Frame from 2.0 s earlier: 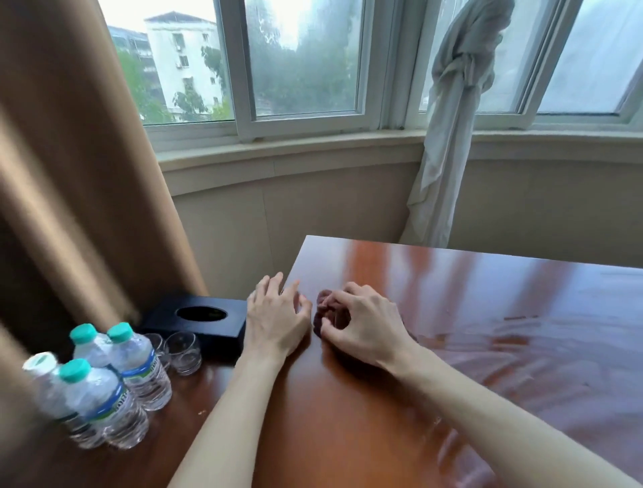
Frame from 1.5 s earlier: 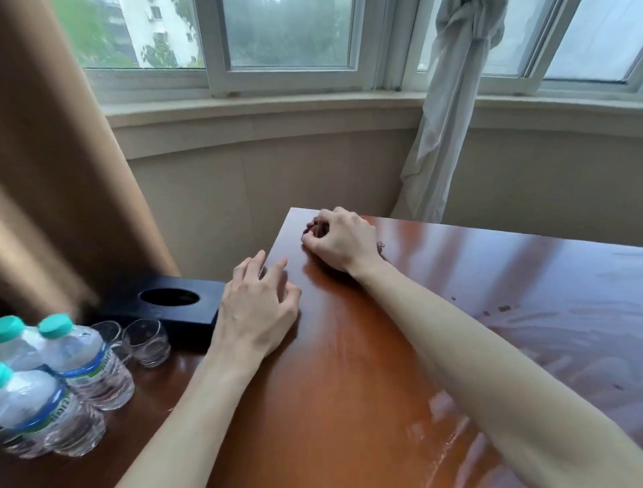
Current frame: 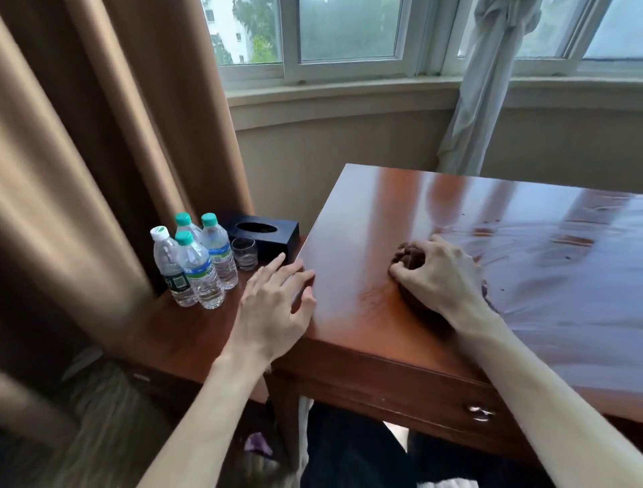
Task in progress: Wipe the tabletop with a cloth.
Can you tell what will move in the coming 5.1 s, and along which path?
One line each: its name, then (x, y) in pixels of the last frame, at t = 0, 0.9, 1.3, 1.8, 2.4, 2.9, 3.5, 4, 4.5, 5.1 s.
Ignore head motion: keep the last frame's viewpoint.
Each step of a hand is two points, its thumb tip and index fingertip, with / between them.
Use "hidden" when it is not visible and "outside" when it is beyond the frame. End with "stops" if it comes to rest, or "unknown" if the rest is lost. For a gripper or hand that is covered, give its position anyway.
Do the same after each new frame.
dark brown cloth: (430, 280) (386, 306) (387, 304) (399, 193) (408, 204) (423, 203) (405, 217) (423, 188) (398, 189) (371, 162)
left hand: (307, 287)/(313, 271) (340, 349)/(336, 294) (340, 281)/(341, 265) (363, 201)/(356, 199) (364, 210)/(357, 198) (364, 212)/(358, 200) (365, 211)/(358, 198) stops
right hand: (394, 262)/(406, 258) (347, 301)/(351, 283) (356, 307)/(362, 291) (378, 192)/(388, 190) (384, 197)/(389, 197) (400, 200)/(400, 195) (386, 218)/(385, 214) (401, 180)/(409, 183) (382, 186)/(386, 185) (350, 161)/(353, 159)

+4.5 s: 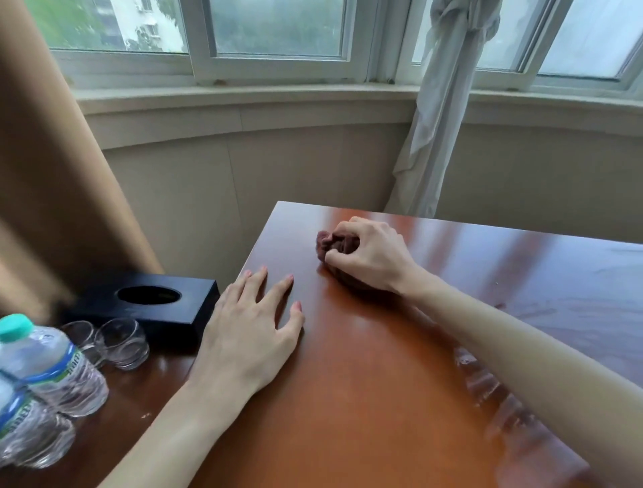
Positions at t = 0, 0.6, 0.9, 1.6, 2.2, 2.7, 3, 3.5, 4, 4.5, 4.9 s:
dark brown cloth: (354, 257) (313, 205) (251, 306) outside outside outside outside outside (352, 369) (365, 234) (385, 400)
left hand: (297, 301)/(291, 266) (295, 300)/(289, 267) (191, 328)/(196, 297) outside outside outside outside outside (241, 373)/(254, 337) (279, 325)/(272, 286) (289, 342)/(288, 308)
right hand: (328, 253)/(335, 248) (281, 204)/(287, 200) (197, 322)/(199, 304) outside outside outside outside outside (313, 342)/(319, 318) (331, 229)/(340, 229) (358, 447)/(338, 387)

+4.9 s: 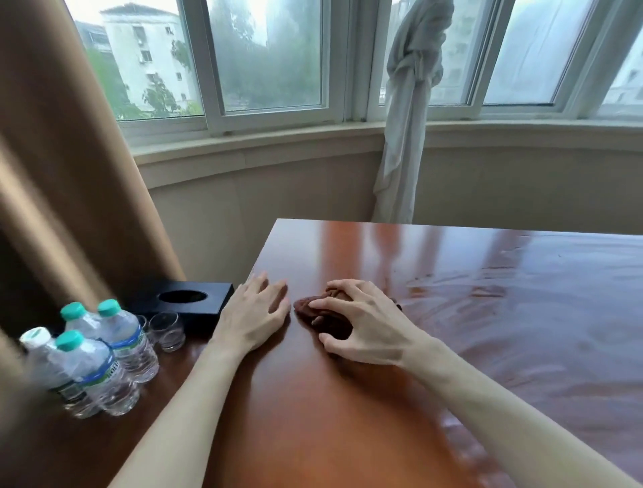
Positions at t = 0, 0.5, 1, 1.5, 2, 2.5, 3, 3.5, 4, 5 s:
dark brown cloth: (340, 316) (351, 236) (359, 310) (360, 260) (366, 269) (378, 303) (371, 250) (373, 318) (373, 233) (386, 225)
left hand: (287, 298)/(286, 282) (293, 294)/(289, 273) (293, 299)/(289, 279) (289, 297)/(288, 276) (290, 297)/(289, 279) (294, 301)/(288, 281) (301, 300)/(293, 278) (322, 304)/(310, 280) stops
right hand: (324, 337)/(314, 314) (323, 224)/(333, 226) (325, 296)/(341, 299) (333, 249)/(345, 250) (340, 257)/(350, 262) (346, 295)/(359, 292) (345, 242)/(354, 242) (340, 312)/(351, 307) (350, 225)/(357, 225) (364, 219)/(371, 220)

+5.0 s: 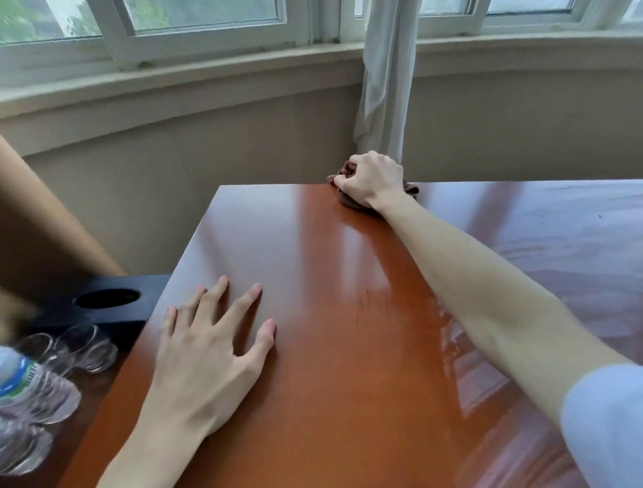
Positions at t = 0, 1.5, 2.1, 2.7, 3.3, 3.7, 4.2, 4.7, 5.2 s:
dark brown cloth: (370, 186) (372, 344) (362, 205) outside (366, 185) (355, 429) (358, 192) (332, 380) (377, 210)
left hand: (267, 326)/(258, 283) (267, 326)/(258, 289) (264, 327)/(258, 282) (267, 328)/(258, 293) (267, 325)/(260, 279) (274, 326)/(264, 289) (242, 309)/(236, 269) stops
right hand: (338, 179)/(350, 179) (326, 341)/(346, 321) (325, 196)/(338, 191) outside (332, 176)/(342, 174) (289, 440)/(313, 398) (323, 181)/(336, 182) (284, 388)/(303, 361) (338, 197)/(350, 193)

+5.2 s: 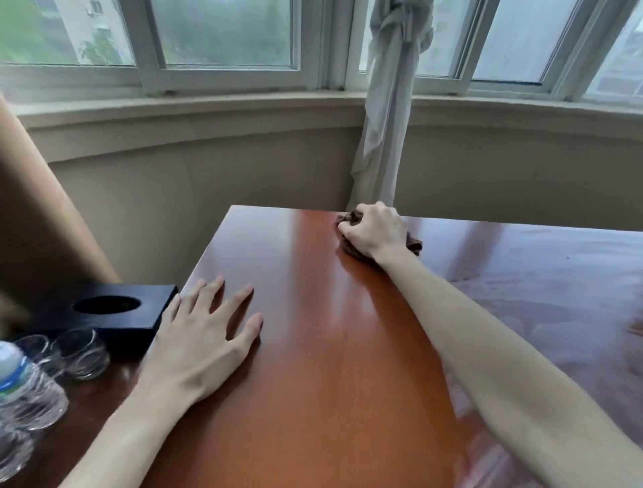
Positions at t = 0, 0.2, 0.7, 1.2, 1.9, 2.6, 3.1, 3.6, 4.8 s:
dark brown cloth: (377, 237) (368, 211) (304, 415) (316, 218) (247, 442) outside outside outside outside
left hand: (256, 315)/(250, 281) (258, 314)/(250, 278) (259, 319)/(251, 287) (246, 318)/(253, 284) outside outside outside outside outside
right hand: (343, 224)/(353, 221) (339, 199)/(350, 201) (267, 436)/(279, 403) (287, 211)/(296, 210) (194, 450)/(220, 416) outside outside outside outside

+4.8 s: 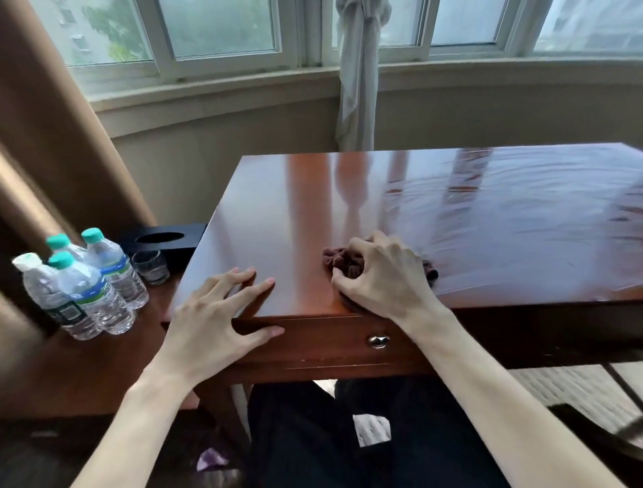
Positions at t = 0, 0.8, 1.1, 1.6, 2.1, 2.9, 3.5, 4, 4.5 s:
dark brown cloth: (372, 268) (383, 265) (377, 246) (367, 208) (355, 155) (363, 179) (371, 196) (371, 176) (371, 179)
left hand: (282, 329)/(274, 277) (285, 327)/(276, 274) (290, 297)/(282, 273) (312, 200)/(308, 193) (315, 195)/(305, 185) stops
right hand: (335, 272)/(347, 264) (347, 260)/(357, 252) (343, 239)/(351, 222) (336, 203)/(346, 199) (333, 147)/(340, 151) (338, 170)/(346, 173) (343, 189)/(355, 191) (346, 166)/(353, 171) (348, 170)/(356, 174)

